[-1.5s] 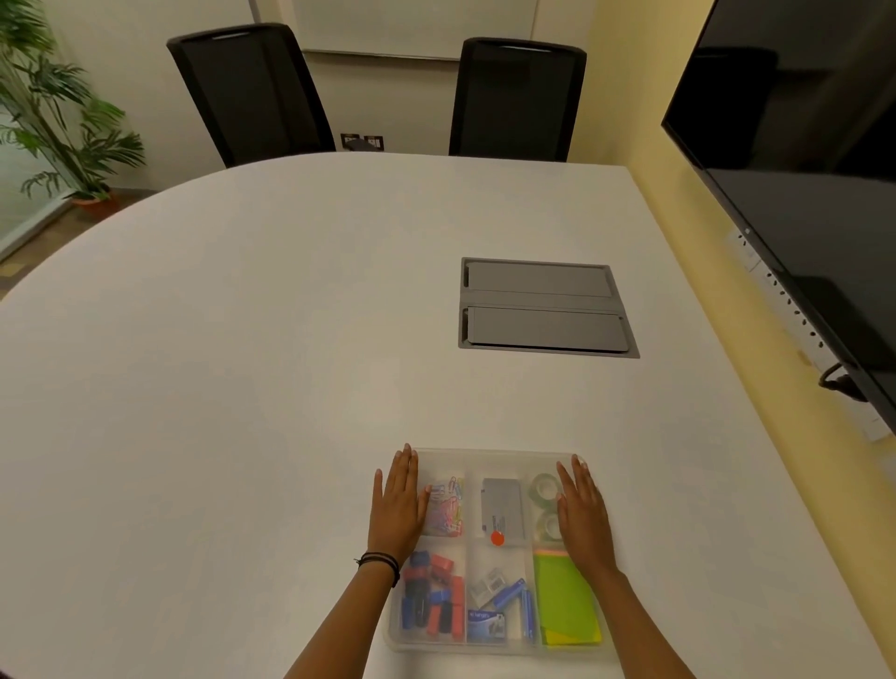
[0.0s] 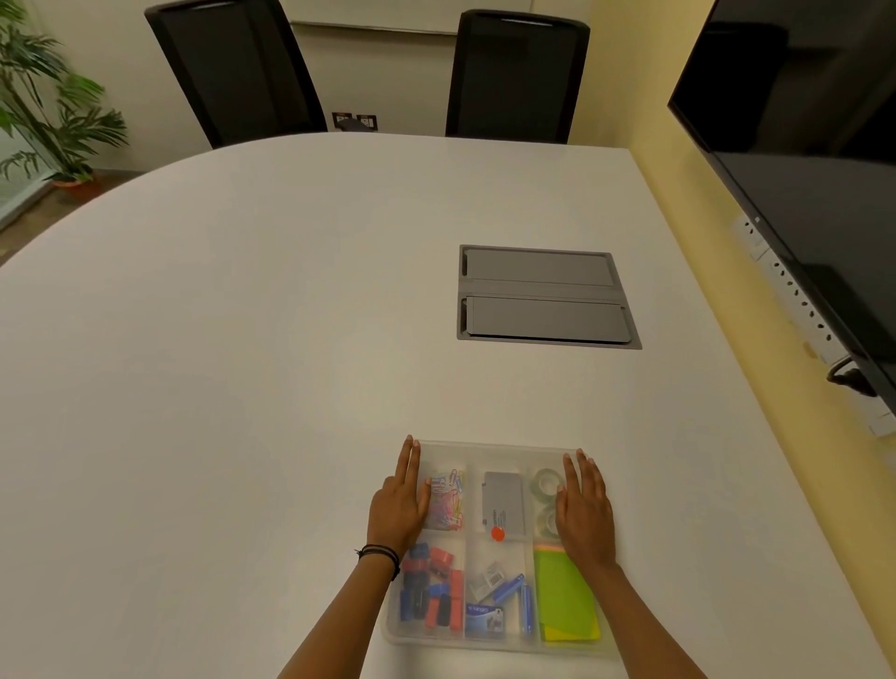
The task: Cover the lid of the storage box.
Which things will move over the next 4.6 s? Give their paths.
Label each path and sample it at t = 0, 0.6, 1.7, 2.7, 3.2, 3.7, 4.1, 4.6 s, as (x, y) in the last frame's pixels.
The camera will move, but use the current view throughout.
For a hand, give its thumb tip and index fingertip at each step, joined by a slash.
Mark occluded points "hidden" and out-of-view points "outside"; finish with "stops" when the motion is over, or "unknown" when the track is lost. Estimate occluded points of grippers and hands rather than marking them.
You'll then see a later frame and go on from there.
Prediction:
clear plastic storage box with lid, filled with stationery: (498, 546) (499, 545) (497, 521) (494, 517) (498, 520) (491, 521) (492, 521) (491, 528)
left hand: (432, 478)/(412, 440) (422, 474)/(404, 449) (400, 450)/(399, 466) (402, 530)/(392, 520) (402, 534)/(399, 535) (398, 537)/(393, 534) (412, 541)/(398, 525) (403, 550)/(395, 539)
right hand: (564, 489)/(572, 456) (586, 460)/(581, 463) (585, 481)/(592, 507) (595, 526)/(598, 552) (604, 541)/(604, 553) (598, 541)/(595, 558) (594, 542)/(600, 528) (595, 551)/(597, 542)

